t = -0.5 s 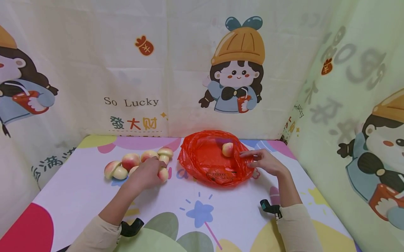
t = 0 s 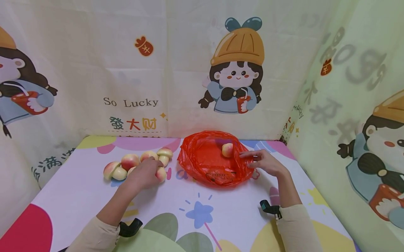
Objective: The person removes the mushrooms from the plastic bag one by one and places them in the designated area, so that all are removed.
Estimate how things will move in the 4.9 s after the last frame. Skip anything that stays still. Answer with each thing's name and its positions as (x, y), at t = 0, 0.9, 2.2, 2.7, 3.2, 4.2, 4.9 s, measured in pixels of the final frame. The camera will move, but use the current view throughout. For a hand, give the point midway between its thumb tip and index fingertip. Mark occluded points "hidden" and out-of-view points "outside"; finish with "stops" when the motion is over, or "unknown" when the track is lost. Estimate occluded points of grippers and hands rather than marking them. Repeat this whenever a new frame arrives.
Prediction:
left hand: (161, 176) (160, 174) (188, 153) (204, 149) (215, 146) (223, 143) (223, 144)

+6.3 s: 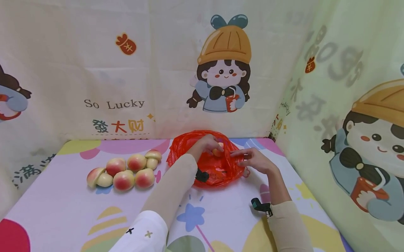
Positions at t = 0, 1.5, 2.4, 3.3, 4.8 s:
pink and yellow toy peach: (218, 149) (216, 152) (214, 153) (210, 156) (163, 174)
left hand: (221, 147) (218, 150) (217, 151) (213, 154) (165, 172)

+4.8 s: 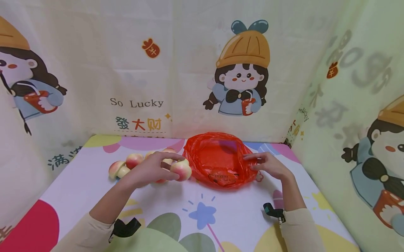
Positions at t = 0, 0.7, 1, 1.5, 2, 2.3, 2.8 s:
pink and yellow toy peach: (181, 170) (157, 181) (145, 186) (143, 195) stops
left hand: (181, 169) (157, 178) (145, 185) (143, 195) stops

